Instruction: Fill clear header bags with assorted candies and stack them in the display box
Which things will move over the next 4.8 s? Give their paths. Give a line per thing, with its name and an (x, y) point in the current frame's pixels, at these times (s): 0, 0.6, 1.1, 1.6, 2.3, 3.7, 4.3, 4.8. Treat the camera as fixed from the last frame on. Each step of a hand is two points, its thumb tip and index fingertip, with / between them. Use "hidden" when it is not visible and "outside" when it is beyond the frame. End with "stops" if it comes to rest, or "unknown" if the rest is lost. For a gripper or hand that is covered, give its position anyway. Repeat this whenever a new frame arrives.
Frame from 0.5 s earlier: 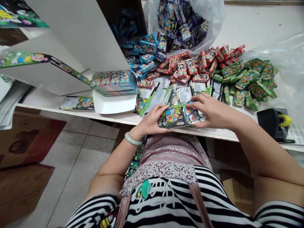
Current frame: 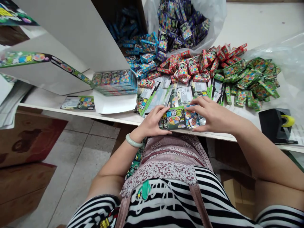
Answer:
clear header bag with green-black card: (174, 118) (181, 125) (182, 134) (179, 135) (175, 133) (175, 135) (180, 127) (186, 130)
blue candy box: (191, 118) (189, 110) (183, 119) (183, 120) (180, 119) (181, 121) hidden hidden
left hand: (172, 134)/(172, 107) (180, 120)/(176, 107) (176, 123)/(176, 117) (180, 119)/(177, 118) (177, 116)/(174, 117) (176, 127)/(178, 124) (169, 114)/(168, 110) (174, 115)/(173, 112)
right hand: (191, 129)/(183, 111) (193, 115)/(194, 102) (193, 121)/(192, 120) (188, 120)/(193, 119) (183, 117)/(188, 117) (187, 124)/(189, 125) (207, 115)/(205, 107) (239, 111)/(238, 112)

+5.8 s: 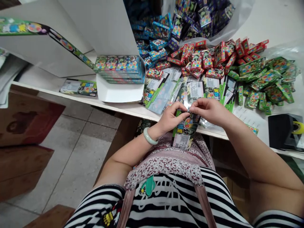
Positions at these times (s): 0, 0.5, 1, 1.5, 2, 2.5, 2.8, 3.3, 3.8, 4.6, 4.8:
clear header bag with green-black card: (185, 129) (185, 125) (113, 58) (115, 60) stops
clear header bag with green-black card: (195, 92) (195, 92) (195, 92) (195, 92) (197, 104) (203, 102) (202, 103) (199, 99) (198, 128) (198, 140) (197, 141)
left hand: (191, 114)/(185, 112) (177, 127)/(179, 120) (120, 69)/(124, 58) (193, 115)/(187, 97) (190, 120)/(190, 100) (187, 97)/(193, 94) (188, 104)/(193, 93) (188, 97)/(191, 95) (192, 114)/(189, 93) (194, 115)/(196, 110) (196, 121)/(193, 118)
right hand: (185, 110)/(192, 112) (192, 111)/(192, 110) (187, 121)/(187, 120) (190, 101)/(191, 80) (193, 101)/(197, 86) (214, 93)/(213, 92) (211, 95)/(202, 97) (199, 106)/(195, 102) (207, 121)/(210, 109) (211, 121)/(214, 111) (206, 124)/(207, 124)

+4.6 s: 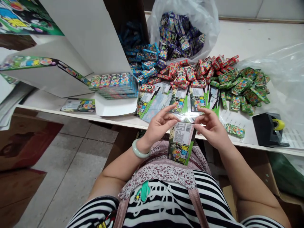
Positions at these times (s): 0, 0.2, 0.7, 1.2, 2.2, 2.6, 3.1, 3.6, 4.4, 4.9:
clear header bag with green-black card: (181, 142) (179, 142) (175, 141) (184, 138) (194, 135) (179, 137) (176, 136) (189, 128) (175, 111) (173, 113)
green candy box: hidden hidden hidden hidden hidden hidden hidden hidden (219, 102) (204, 108)
left hand: (177, 120)/(179, 116) (179, 125)/(177, 123) (175, 124)/(174, 126) (179, 124)/(177, 123) (184, 121)/(180, 120) (181, 120)/(180, 121) (183, 120)/(178, 119) (171, 109)/(173, 107) (162, 113)/(157, 101) (169, 123)/(180, 107)
right hand: (193, 125)/(195, 115) (190, 128)/(190, 127) (186, 127)/(187, 128) (188, 125)/(187, 125) (224, 116)/(223, 118) (180, 118)/(186, 121) (178, 117)/(186, 119) (202, 105)/(200, 105) (224, 103)/(222, 99) (202, 110)/(202, 104)

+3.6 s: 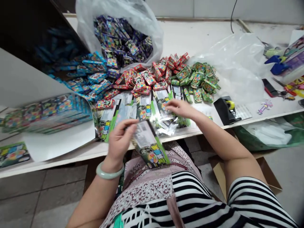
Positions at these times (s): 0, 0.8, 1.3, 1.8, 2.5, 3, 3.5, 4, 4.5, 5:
clear header bag with green-black card: (150, 144) (141, 124) (141, 127) (137, 122) (140, 129) (139, 128) (139, 127) (140, 128) (138, 126) (138, 126)
green candy box: hidden (181, 100) (170, 110) (166, 110) (158, 124) (159, 122) (159, 121) (158, 122) (157, 118) (161, 115)
left hand: (133, 124)/(135, 122) (129, 129)/(120, 117) (140, 136)/(146, 116) (141, 135)/(136, 111) (143, 142)/(139, 115) (141, 143)/(139, 116) (142, 142)/(140, 115) (143, 142)/(141, 116) (142, 142)/(136, 114) (142, 142)/(135, 114)
right hand: (167, 108)/(165, 108) (185, 101)/(183, 97) (170, 112)/(168, 107) (170, 118)/(159, 106) (161, 131)/(149, 119) (160, 131)/(149, 118) (160, 130)/(149, 119) (158, 133)/(150, 119) (156, 133)/(150, 114) (159, 125)/(154, 110)

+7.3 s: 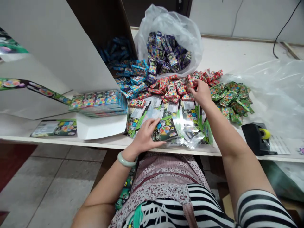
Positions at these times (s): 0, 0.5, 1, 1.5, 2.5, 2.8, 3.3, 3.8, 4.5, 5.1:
clear header bag with green-black card: (164, 129) (158, 126) (159, 128) (160, 129) (165, 129) (158, 127) (150, 123) (155, 128) (153, 127) (161, 130)
red candy box: (191, 83) (190, 96) (193, 119) (191, 123) hidden hidden hidden hidden hidden hidden
purple candy box: hidden hidden hidden hidden hidden hidden (153, 75) (174, 105) (181, 99) (190, 119)
purple candy box: hidden hidden hidden hidden hidden hidden (151, 78) (169, 100) (169, 104) (169, 104)
left hand: (165, 142)/(161, 117) (160, 140)/(154, 114) (161, 142)/(156, 117) (161, 143)/(158, 118) (167, 144)/(162, 118) (161, 143)/(153, 115) (155, 139)/(142, 110) (158, 141)/(151, 117) (157, 142)/(149, 116) (162, 142)/(158, 118)
right hand: (189, 90)/(193, 82) (193, 98)/(195, 96) (194, 114)/(189, 113) (192, 129)/(189, 115) (177, 131)/(171, 124) (161, 93)/(160, 92) (153, 80)/(154, 75) (179, 113)/(176, 113) (184, 101)/(184, 97) (188, 126)/(188, 112)

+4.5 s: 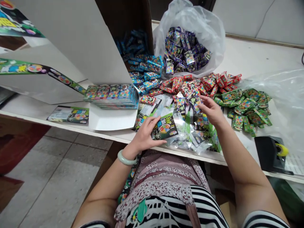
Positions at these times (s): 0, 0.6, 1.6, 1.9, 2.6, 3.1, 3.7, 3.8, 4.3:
clear header bag with green-black card: (164, 127) (171, 131) (174, 130) (168, 129) (153, 125) (172, 130) (181, 141) (182, 140) (184, 153)
purple candy box: (195, 101) (201, 123) hidden hidden hidden hidden hidden hidden hidden
blue candy box: hidden hidden hidden hidden (157, 86) (202, 121) (199, 142) (198, 141) (198, 135)
left hand: (166, 142)/(162, 115) (170, 143)/(169, 118) (173, 144)/(170, 119) (170, 146)/(164, 117) (157, 144)/(147, 111) (172, 144)/(169, 119) (177, 155)/(178, 128) (179, 154)/(178, 127) (186, 148)/(181, 134)
right hand: (199, 104)/(198, 100) (198, 130)/(200, 116) (186, 132)/(182, 117) (182, 110)/(179, 106) (158, 89)/(159, 89) (203, 126)/(209, 110) (201, 144)/(199, 129) (196, 143)/(193, 127) (196, 144)/(193, 132)

